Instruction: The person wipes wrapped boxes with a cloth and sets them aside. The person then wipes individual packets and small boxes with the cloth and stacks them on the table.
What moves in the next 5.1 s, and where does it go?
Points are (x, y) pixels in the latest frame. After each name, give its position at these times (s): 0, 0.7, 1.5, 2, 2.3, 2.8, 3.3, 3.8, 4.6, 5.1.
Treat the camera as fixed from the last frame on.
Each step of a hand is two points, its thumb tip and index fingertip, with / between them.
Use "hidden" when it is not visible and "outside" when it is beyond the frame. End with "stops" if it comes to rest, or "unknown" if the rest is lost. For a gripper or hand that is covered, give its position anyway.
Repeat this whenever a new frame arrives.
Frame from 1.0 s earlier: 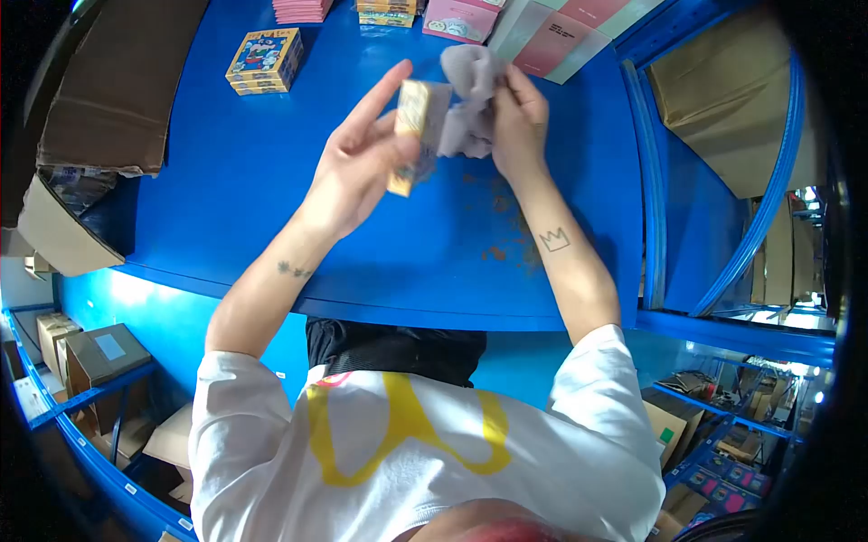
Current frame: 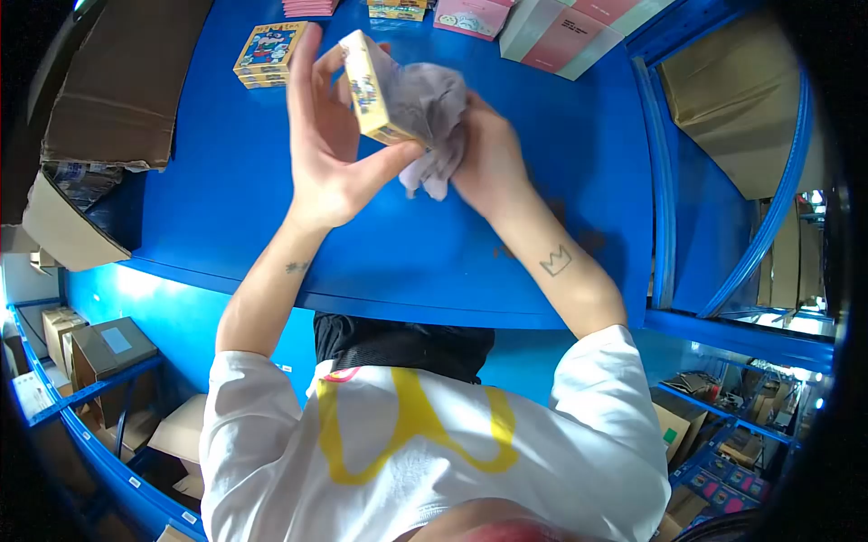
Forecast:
small yellow printed box: (380, 92) (265, 22) (278, 35) (280, 37) (280, 37) (278, 36) (277, 35) (278, 36) (283, 35) (288, 40)
gray cloth: (434, 125) (421, 171) (412, 180) stops
left hand: (421, 146)/(333, 29) (287, 21)/(250, 5) (303, 40)/(279, 13) (305, 42)/(279, 14) (308, 41)/(281, 14) (306, 41)/(276, 14) (307, 43)/(274, 17) (309, 44)/(275, 17) (308, 43)/(263, 26) (308, 33)/(285, 33)
right hand: (454, 111)/(433, 86) (440, 134)/(413, 122) (420, 148)/(390, 134) (418, 148)/(390, 132) (417, 149)/(388, 135) (415, 151)/(386, 142) stops

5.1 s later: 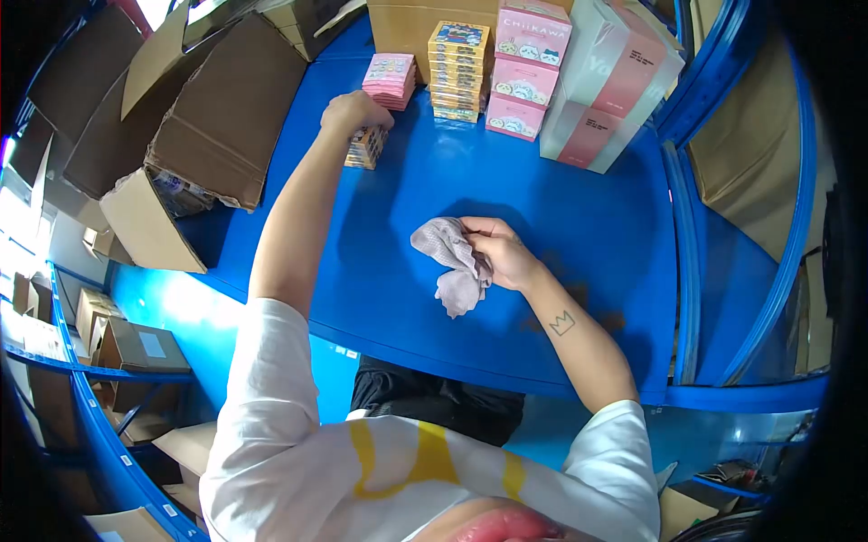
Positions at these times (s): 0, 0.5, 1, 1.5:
left hand: (386, 127)/(367, 122) (384, 126)/(367, 121) (383, 123)/(347, 101) (380, 142)/(346, 114)

